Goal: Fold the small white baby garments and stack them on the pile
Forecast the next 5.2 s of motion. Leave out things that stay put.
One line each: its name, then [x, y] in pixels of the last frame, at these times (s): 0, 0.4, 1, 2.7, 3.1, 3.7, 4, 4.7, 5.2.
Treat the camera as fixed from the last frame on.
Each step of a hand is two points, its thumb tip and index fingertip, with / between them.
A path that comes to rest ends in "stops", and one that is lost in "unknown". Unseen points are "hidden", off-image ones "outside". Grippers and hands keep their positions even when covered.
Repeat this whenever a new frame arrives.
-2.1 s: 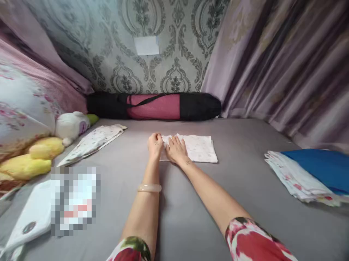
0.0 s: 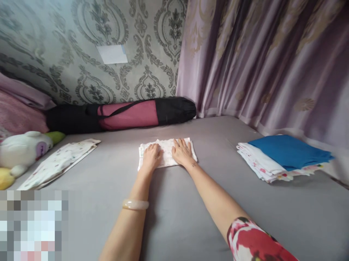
folded white baby garment with faint print: [167, 153] [167, 153] [167, 153] [168, 152] [166, 138] [171, 170] stops
right hand: [173, 147]/[175, 140] [178, 146]/[183, 139] [182, 144]/[186, 138] [185, 141]/[183, 139] [189, 130]/[187, 127] [204, 171]/[195, 171] [207, 177]/[196, 179] [168, 167]/[166, 157] [179, 162]/[180, 153]

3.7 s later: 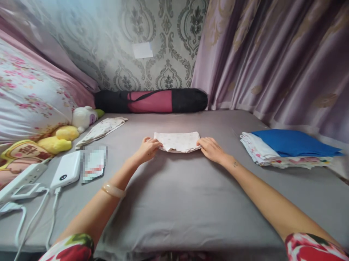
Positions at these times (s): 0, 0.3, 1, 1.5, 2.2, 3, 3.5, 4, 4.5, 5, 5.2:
left hand: [155, 148]/[163, 147] [154, 154]/[162, 152] [173, 141]/[172, 137] [168, 139]/[165, 136] [165, 139]/[161, 134] [168, 139]/[164, 134] [168, 140]/[165, 135] [174, 142]/[172, 136] [165, 138]/[166, 134] [161, 139]/[164, 137] [160, 138]/[164, 135]
right hand: [204, 148]/[197, 147] [206, 152]/[197, 153] [176, 142]/[175, 136] [185, 140]/[188, 135] [189, 138]/[192, 133] [184, 139]/[186, 133] [183, 140]/[185, 134] unknown

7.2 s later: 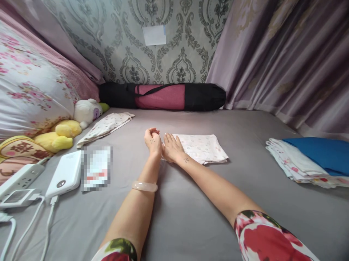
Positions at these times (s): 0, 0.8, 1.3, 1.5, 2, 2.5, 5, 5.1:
folded white baby garment with faint print: [194, 149] [192, 149] [192, 149] [192, 149] [192, 149] [192, 149] [254, 149] [273, 150]
left hand: [155, 135]/[156, 130] [176, 143]/[180, 138] [183, 143]/[182, 138] [186, 146]/[184, 139] [185, 146]/[182, 139] [183, 144]/[180, 139] unknown
right hand: [162, 144]/[164, 135] [182, 146]/[182, 137] [190, 142]/[190, 134] [192, 143]/[193, 135] [195, 142]/[196, 135] [198, 141]/[202, 135] [284, 142]/[289, 145] [301, 141]/[304, 144]

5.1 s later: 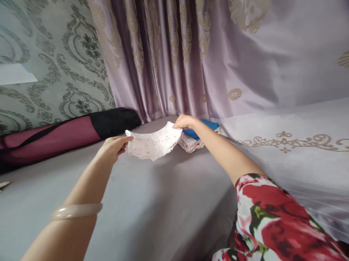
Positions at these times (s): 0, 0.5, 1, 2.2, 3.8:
folded white baby garment with faint print: [154, 144] [197, 124] [202, 122] [192, 130] [182, 131]
left hand: [134, 140]/[128, 141] [180, 122]/[177, 125] [186, 124]/[183, 127] unknown
right hand: [174, 129]/[176, 130] [208, 113]/[209, 109] [213, 110]/[213, 108] [199, 123]/[198, 121] [112, 175]/[114, 168]

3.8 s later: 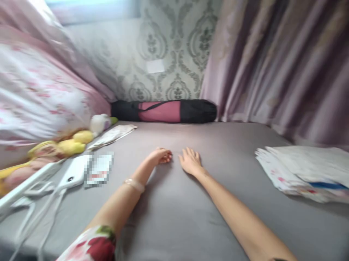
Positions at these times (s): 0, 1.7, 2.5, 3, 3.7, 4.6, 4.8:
white printed long-sleeve baby shirt: [113, 136] hidden [179, 143] [182, 140] [187, 150] stops
right hand: [180, 156]/[183, 151] [180, 156]/[182, 150] [191, 141]/[191, 136] [206, 129]/[205, 130] [198, 140]/[195, 137] [198, 141]/[196, 142] [205, 139]/[204, 140]

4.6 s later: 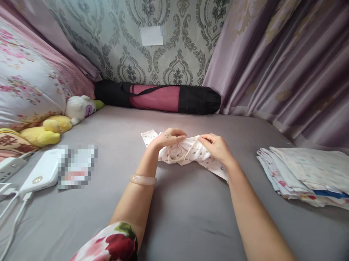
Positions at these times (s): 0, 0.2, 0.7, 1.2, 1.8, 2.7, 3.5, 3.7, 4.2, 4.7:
white printed long-sleeve baby shirt: [187, 151] [188, 148] [191, 147] [192, 147] [193, 147] [187, 144] [168, 155] [175, 126] [187, 122] [185, 123]
left hand: [188, 138]/[186, 140] [180, 136]/[178, 139] [175, 146]/[177, 142] [179, 150]/[180, 143] [178, 151]/[179, 148] [168, 126]/[170, 127] [144, 101]/[140, 108] [132, 79]/[138, 88] [152, 85]/[151, 87] [160, 85]/[157, 87]
right hand: [200, 138]/[197, 139] [207, 135]/[206, 136] [212, 134]/[210, 136] [212, 134]/[210, 136] [212, 135]/[210, 136] [205, 138]/[203, 136] [214, 112]/[215, 112] [237, 86]/[229, 87] [235, 82]/[229, 87] [230, 84]/[224, 90]

